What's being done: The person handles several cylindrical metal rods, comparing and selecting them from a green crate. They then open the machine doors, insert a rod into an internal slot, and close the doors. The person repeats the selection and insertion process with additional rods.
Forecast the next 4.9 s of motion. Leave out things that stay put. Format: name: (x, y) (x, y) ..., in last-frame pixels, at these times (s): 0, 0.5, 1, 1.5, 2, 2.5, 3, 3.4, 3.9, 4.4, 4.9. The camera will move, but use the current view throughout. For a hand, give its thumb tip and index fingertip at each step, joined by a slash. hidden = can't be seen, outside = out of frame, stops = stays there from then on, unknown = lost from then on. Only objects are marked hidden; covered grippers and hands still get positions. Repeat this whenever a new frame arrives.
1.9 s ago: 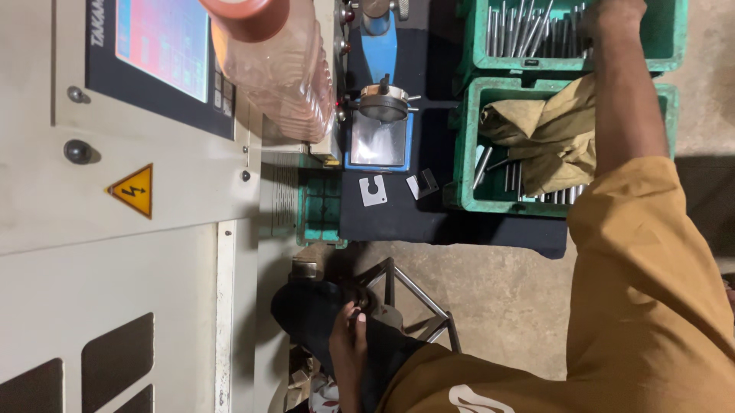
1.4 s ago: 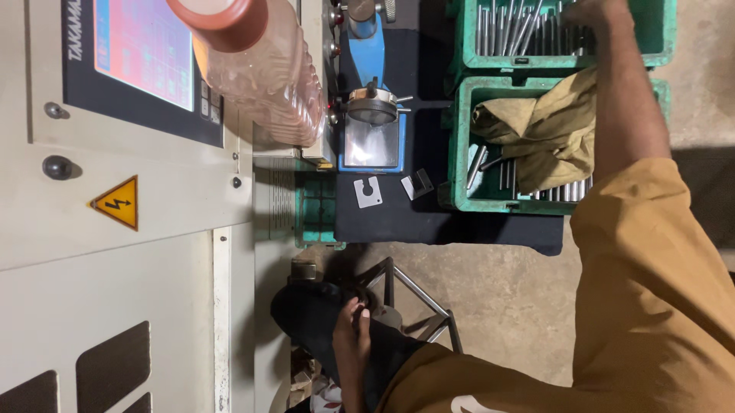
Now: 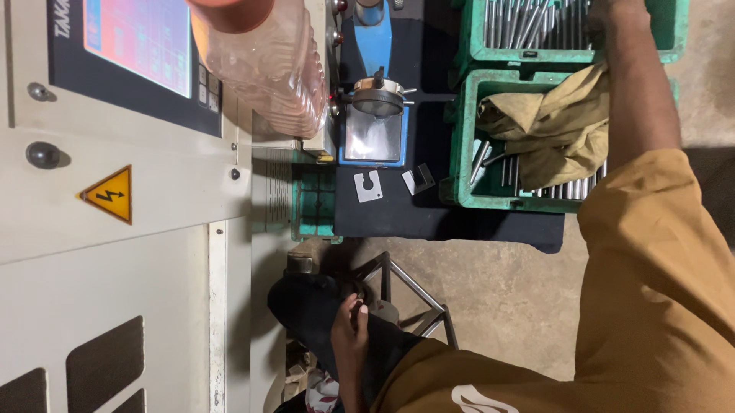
right hand: (566, 23)/(578, 36) (558, 27)/(571, 43) (555, 27)/(570, 45) (554, 27)/(566, 44) (557, 30)/(572, 42) (557, 30)/(572, 39) (559, 35)/(574, 40) (555, 37)/(572, 40) (555, 40)/(573, 38) (556, 42)/(574, 37) (558, 45)/(576, 37)

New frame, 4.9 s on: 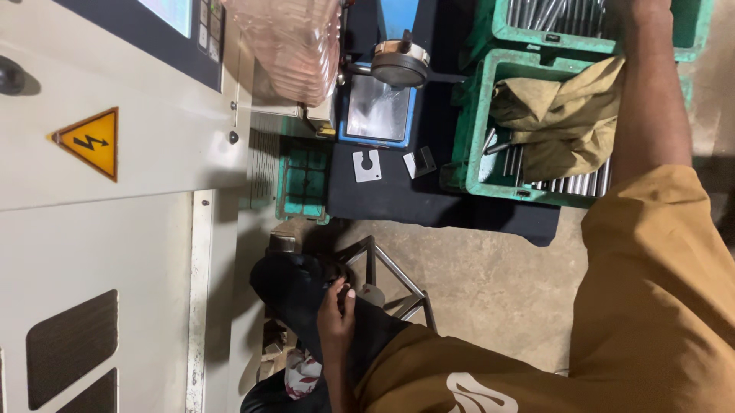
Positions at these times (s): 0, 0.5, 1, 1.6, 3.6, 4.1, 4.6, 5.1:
left hand: (349, 291)/(342, 278) (350, 289)/(343, 277) (349, 291)/(342, 278) (346, 294)/(337, 282) (629, 35)/(605, 40) (642, 25)/(623, 27) (306, 324)/(309, 313) (297, 356)/(304, 338)
right hand: (580, 33)/(599, 26) (580, 36)/(601, 26) (580, 39)/(602, 26) (583, 38)/(607, 20) outside (610, 2)/outside (592, 3)/(617, 7) (525, 46)/(549, 29)

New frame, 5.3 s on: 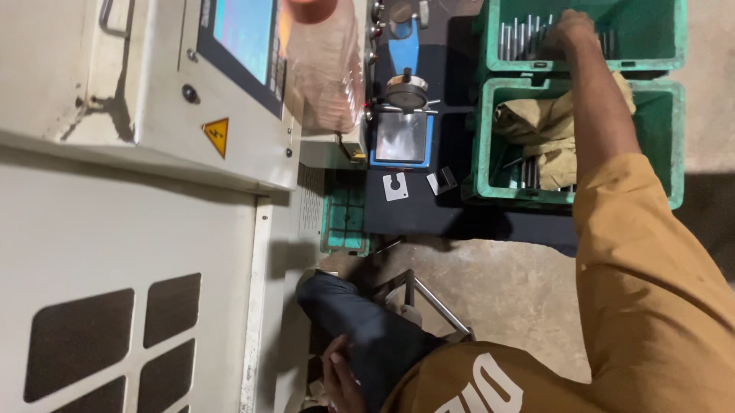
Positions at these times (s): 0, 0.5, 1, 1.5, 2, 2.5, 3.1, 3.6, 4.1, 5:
khaki cloth rag: (551, 131) (551, 131) (551, 131) (551, 131) (551, 131) (551, 131) (560, 133) (449, 264) (349, 384) outside
left hand: (333, 352)/(341, 338) (336, 352)/(343, 337) (333, 351)/(341, 338) (338, 357)/(346, 344) (335, 376)/(343, 361) (334, 375)/(343, 360) (322, 393)/(330, 376) outside/(316, 406) outside outside
right hand: (528, 50)/(541, 34) (521, 42)/(538, 20) (505, 51)/(507, 39) (476, 49)/(477, 36) (496, 47)/(502, 35) unknown

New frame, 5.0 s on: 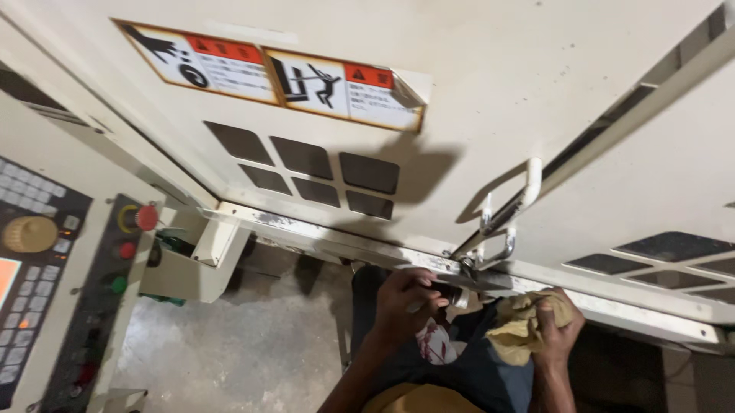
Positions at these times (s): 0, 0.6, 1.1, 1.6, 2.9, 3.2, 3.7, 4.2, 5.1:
khaki cloth rag: (523, 326) (503, 365) outside hidden hidden hidden hidden hidden hidden
cylindrical metal rod: (418, 305) (451, 321) (479, 334) (474, 329) hidden hidden hidden hidden hidden
left hand: (444, 299)/(434, 298) (468, 342)/(469, 339) (494, 334)/(496, 335) (501, 329)/(491, 330) (425, 278)/(429, 276) (422, 276)/(426, 277) (422, 279)/(426, 278) (434, 288)/(435, 287) (397, 256)/(411, 252)
right hand: (538, 298)/(532, 298) (471, 348)/(486, 331) (581, 406)/(594, 397) outside (546, 293)/(529, 284) (551, 293)/(529, 286) (555, 296)/(534, 288) (556, 297)/(533, 287) (419, 341)/(422, 323)

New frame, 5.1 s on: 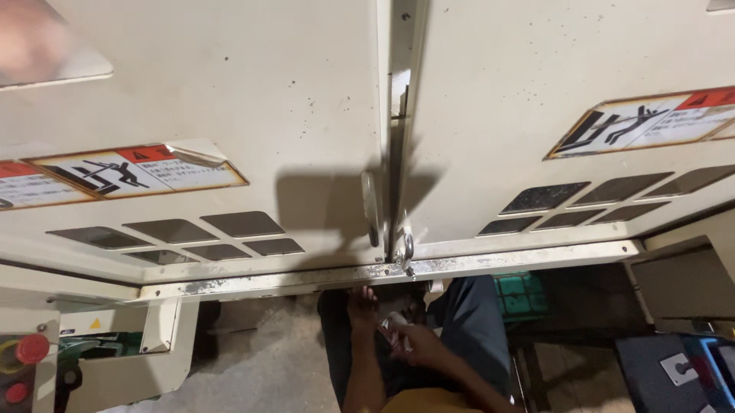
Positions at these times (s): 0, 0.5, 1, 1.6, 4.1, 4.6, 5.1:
left hand: (343, 273)/(355, 265) (327, 281)/(341, 264) (322, 282)/(342, 264) (330, 273)/(341, 269) unknown
right hand: (388, 350)/(386, 330) (372, 376)/(362, 339) (373, 387)/(357, 337) (365, 360)/(363, 326) (397, 260)/(400, 258) (398, 259)/(404, 252) (407, 256)/(400, 266)

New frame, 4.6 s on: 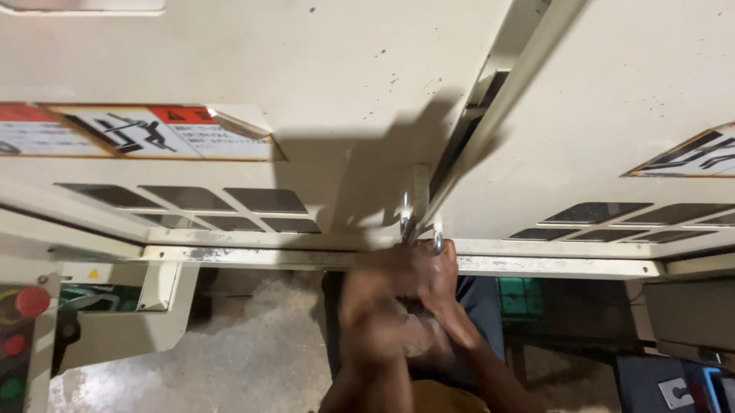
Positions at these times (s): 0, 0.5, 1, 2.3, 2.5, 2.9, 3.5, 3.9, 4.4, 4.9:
cream sliding machine door with handle: (239, 117) (228, 103) (224, 109) (71, 155) (89, 154) (129, 103) (207, 105) (220, 104) (215, 100) (218, 106)
left hand: (441, 374)/(430, 295) (434, 217)/(432, 210) (414, 221)/(417, 208) (201, 220)/(240, 201) (221, 220)/(256, 201) (300, 222)/(305, 209) (385, 220)/(386, 215) (402, 220)/(399, 213) (408, 215)/(405, 209) (407, 214)/(404, 209)
right hand: (415, 255)/(422, 248) (424, 253)/(414, 261) (427, 254)/(421, 262) (437, 252)/(426, 256) (437, 251)/(426, 256) (431, 251)/(424, 257) (426, 251)/(422, 262) (425, 250)/(419, 258) (428, 248)/(425, 258) (427, 247)/(426, 259)

